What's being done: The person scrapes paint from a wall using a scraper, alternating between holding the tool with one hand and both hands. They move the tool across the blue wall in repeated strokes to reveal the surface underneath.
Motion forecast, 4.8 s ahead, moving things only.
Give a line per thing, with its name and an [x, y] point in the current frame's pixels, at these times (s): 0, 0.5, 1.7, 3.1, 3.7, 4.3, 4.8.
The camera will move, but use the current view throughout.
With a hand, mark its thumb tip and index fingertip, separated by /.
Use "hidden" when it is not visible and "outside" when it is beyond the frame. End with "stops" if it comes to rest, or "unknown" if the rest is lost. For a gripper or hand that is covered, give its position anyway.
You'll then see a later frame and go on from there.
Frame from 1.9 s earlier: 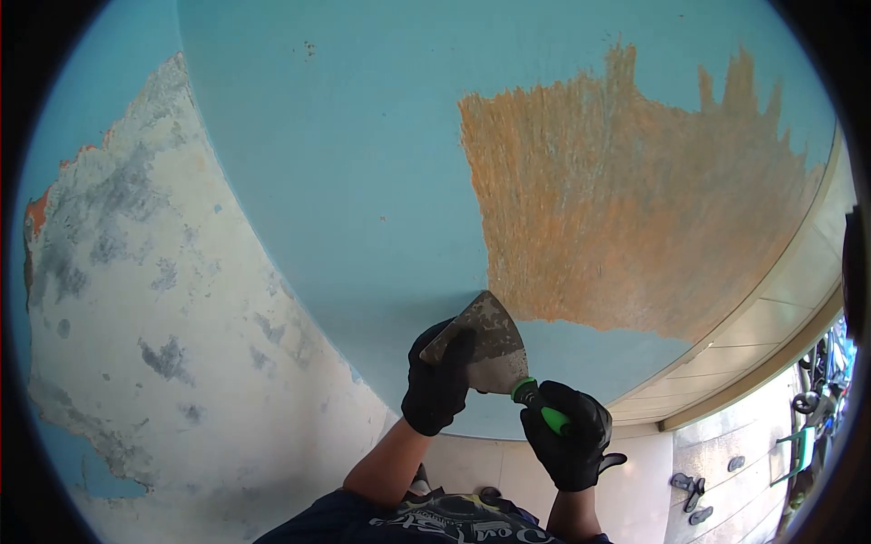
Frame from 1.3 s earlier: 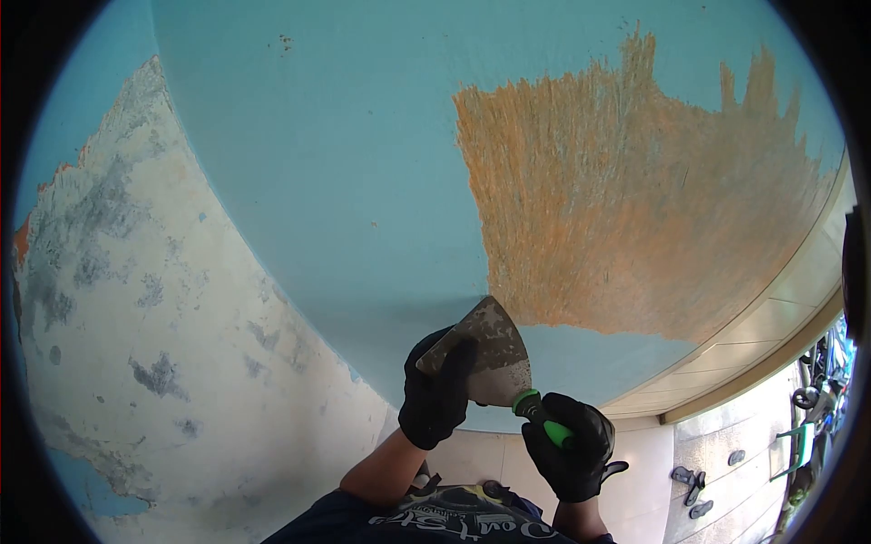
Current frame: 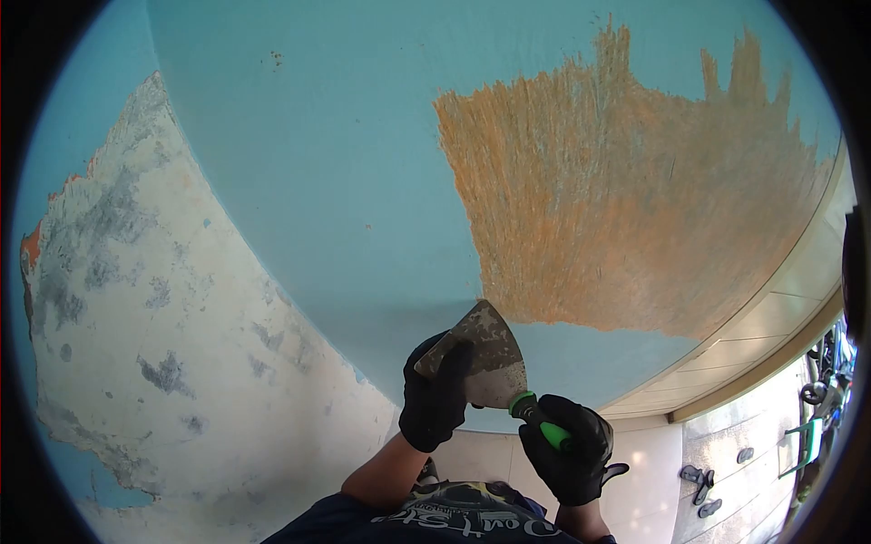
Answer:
green-handled metal scraper: [497, 375] [494, 364] [498, 375] [484, 339] [488, 375] [489, 381] [487, 382]
left hand: [473, 354]/[473, 342] [463, 333]/[464, 325] [466, 345]/[470, 337] [449, 308]/[447, 290] [469, 352]/[464, 330] [465, 351]/[465, 339] [464, 352]/[469, 337]
right hand: [527, 433]/[545, 404] [525, 422]/[548, 397] [529, 425]/[550, 402] [515, 412]/[541, 385] [515, 432]/[542, 407] [519, 434]/[545, 412] [519, 436]/[544, 417]

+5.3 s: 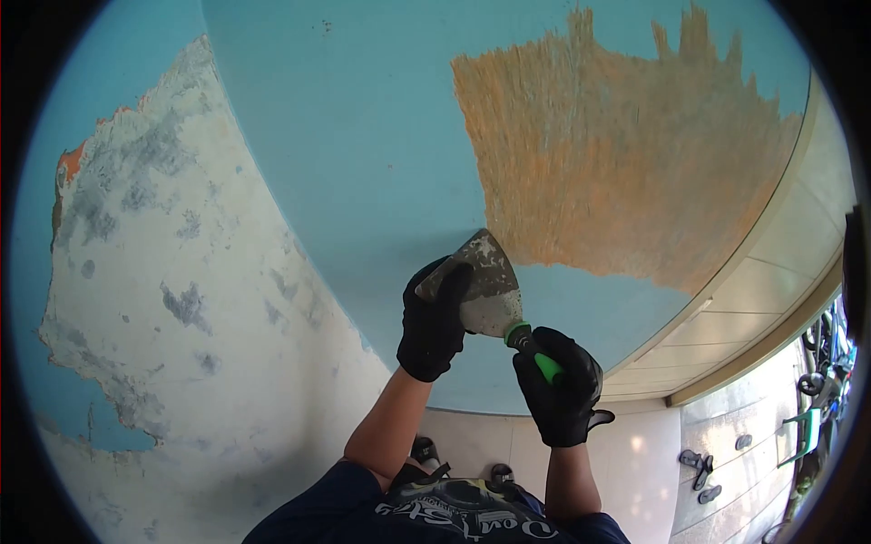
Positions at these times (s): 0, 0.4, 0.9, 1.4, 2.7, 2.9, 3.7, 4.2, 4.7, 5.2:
green-handled metal scraper: [491, 305] [494, 309] [492, 301] [497, 310] [495, 306] [495, 305] [494, 317] [496, 303] [482, 225] [498, 303]
left hand: [471, 277]/[467, 267] [475, 282]/[471, 271] [465, 262]/[463, 257] [477, 283]/[472, 274] [472, 275]/[470, 268] [470, 276]/[467, 268] [465, 282]/[470, 279] [470, 270]/[469, 263] [449, 207]/[446, 194] [472, 270]/[475, 267]
right hand: [520, 362]/[541, 340] [521, 365]/[544, 340] [517, 353]/[538, 327] [524, 366]/[545, 338] [526, 365]/[545, 336] [527, 362]/[545, 335] [523, 374]/[546, 349] [526, 355]/[547, 332] [516, 306]/[543, 280] [525, 361]/[548, 336]

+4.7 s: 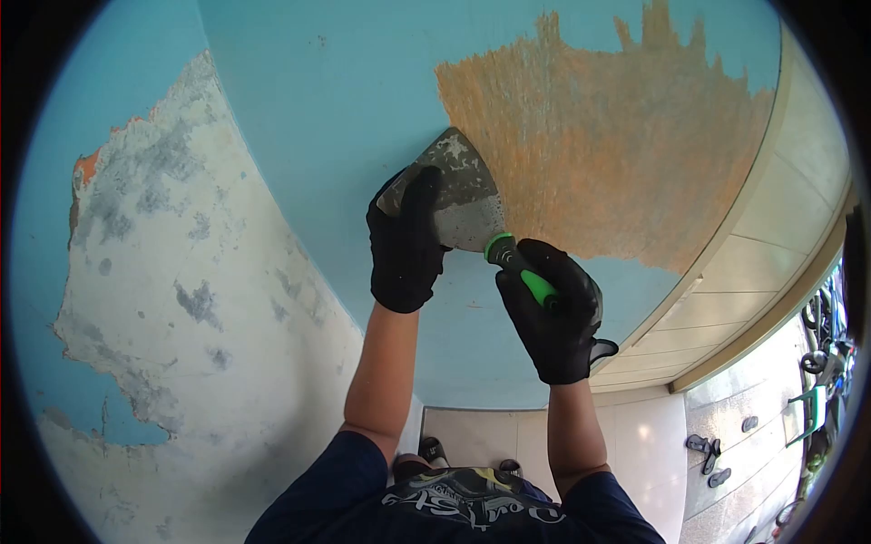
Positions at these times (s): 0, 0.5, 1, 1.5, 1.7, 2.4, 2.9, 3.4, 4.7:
green-handled metal scraper: [471, 214] [491, 287] [486, 284] [488, 291] [488, 288] [481, 292] [477, 262] [489, 303] [490, 291]
left hand: [440, 198]/[437, 188] [464, 257]/[467, 256] [458, 251]/[460, 250] [459, 260]/[461, 263] [466, 276]/[461, 254] [452, 257]/[451, 256] [452, 242]/[446, 238] [463, 270]/[468, 278] [466, 261]/[464, 264]
right hand: [507, 285]/[530, 260] [521, 340]/[540, 316] [513, 332]/[532, 305] [516, 342]/[534, 315] [516, 338]/[534, 310] [513, 348]/[528, 317] [506, 313]/[524, 286] [517, 354]/[531, 326] [519, 336]/[532, 308]

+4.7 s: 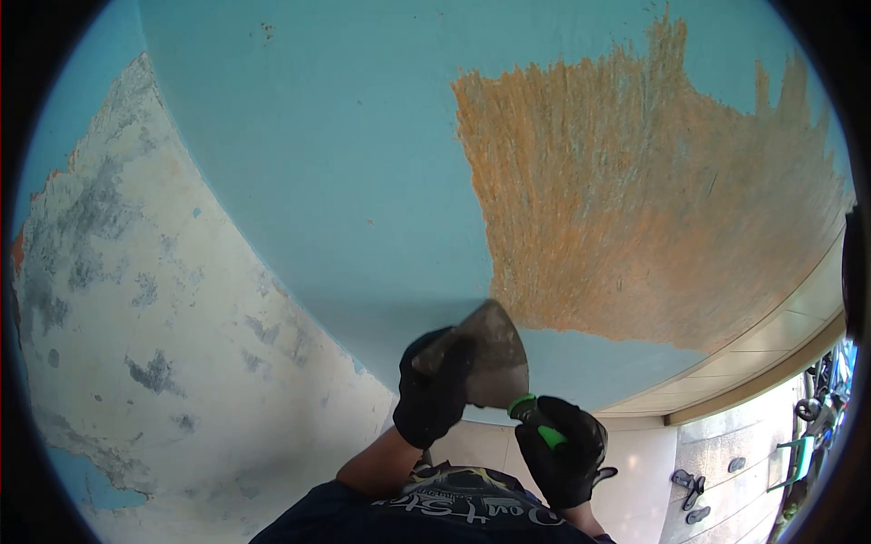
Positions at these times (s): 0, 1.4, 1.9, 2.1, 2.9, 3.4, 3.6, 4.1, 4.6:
green-handled metal scraper: [497, 377] [494, 377] [490, 384] [493, 382] [486, 368] [494, 381] [488, 361] [493, 383] [484, 377]
left hand: [472, 341]/[470, 338] [465, 338]/[467, 333] [462, 347]/[460, 338] [466, 342]/[468, 338] [460, 329]/[457, 321] [471, 351]/[469, 340] [457, 326]/[454, 317] [466, 350]/[465, 341] [451, 336]/[453, 333]
right hand: [521, 428]/[543, 402] [515, 428]/[535, 402] [513, 441]/[535, 414] [516, 437]/[539, 411] [507, 424]/[527, 393] [518, 438]/[538, 406] [511, 419]/[534, 390] [518, 440]/[537, 408] [508, 439]/[530, 403]

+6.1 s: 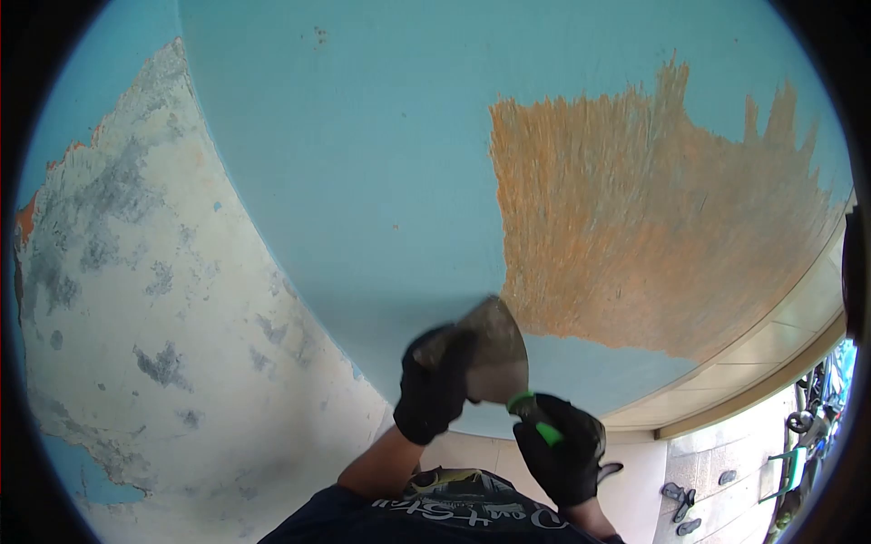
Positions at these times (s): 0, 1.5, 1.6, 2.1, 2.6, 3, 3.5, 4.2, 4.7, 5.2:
green-handled metal scraper: [498, 373] [496, 376] [496, 381] [496, 379] [498, 374] [495, 358] [502, 377] [492, 358] [568, 447] [592, 462]
left hand: [473, 338]/[474, 331] [472, 343]/[471, 340] [468, 342]/[466, 339] [473, 339]/[470, 333] [468, 326]/[465, 328] [468, 325]/[464, 323] [475, 337]/[478, 341] [468, 320]/[465, 318] [542, 448]/[529, 428] [572, 484]/[567, 471]
right hand: [520, 429]/[539, 397] [519, 436]/[537, 407] [519, 436]/[537, 408] [514, 431]/[533, 400] [519, 422]/[536, 392] [525, 425]/[538, 394] [524, 433]/[536, 405] [518, 417]/[533, 386] [665, 489]/[664, 431] [666, 446]/[646, 457]

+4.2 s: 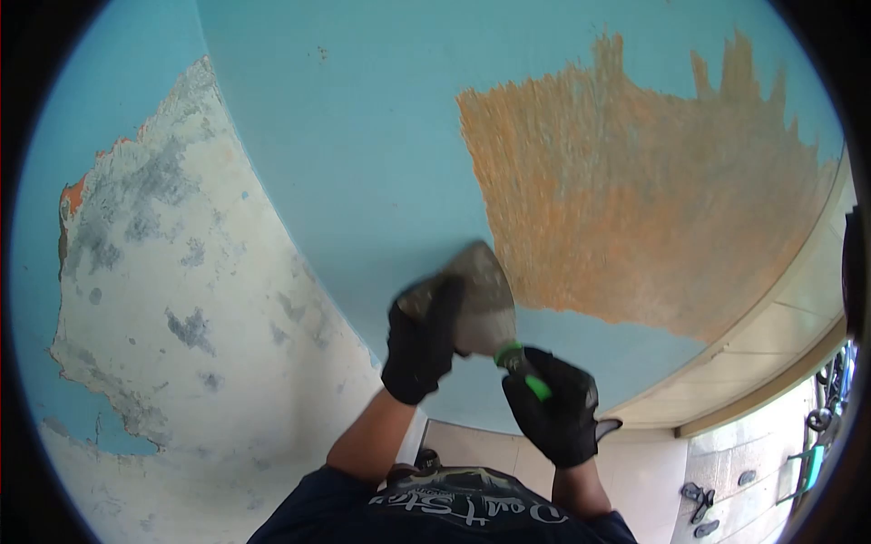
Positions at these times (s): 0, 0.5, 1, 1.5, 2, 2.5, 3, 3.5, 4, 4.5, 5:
green-handled metal scraper: [486, 324] [561, 413] [593, 439] [553, 364] [512, 328] [508, 318] [513, 316] [513, 314] [508, 314] [498, 305] [503, 312]
left hand: [461, 287]/[462, 290] [536, 414]/[524, 394] [576, 465]/[572, 453] [497, 454]/[452, 382] [517, 418]/[441, 331] [517, 416]/[442, 331] stops
right hand: [512, 382]/[526, 352] [663, 461]/[662, 403] [663, 416]/[645, 430] [589, 429]/[597, 415] [522, 394]/[540, 390] [542, 407]/[552, 389] [548, 398]/[558, 387] [535, 402]/[551, 385] [522, 388]/[545, 379] [514, 390]/[525, 375] [509, 388]/[522, 382]

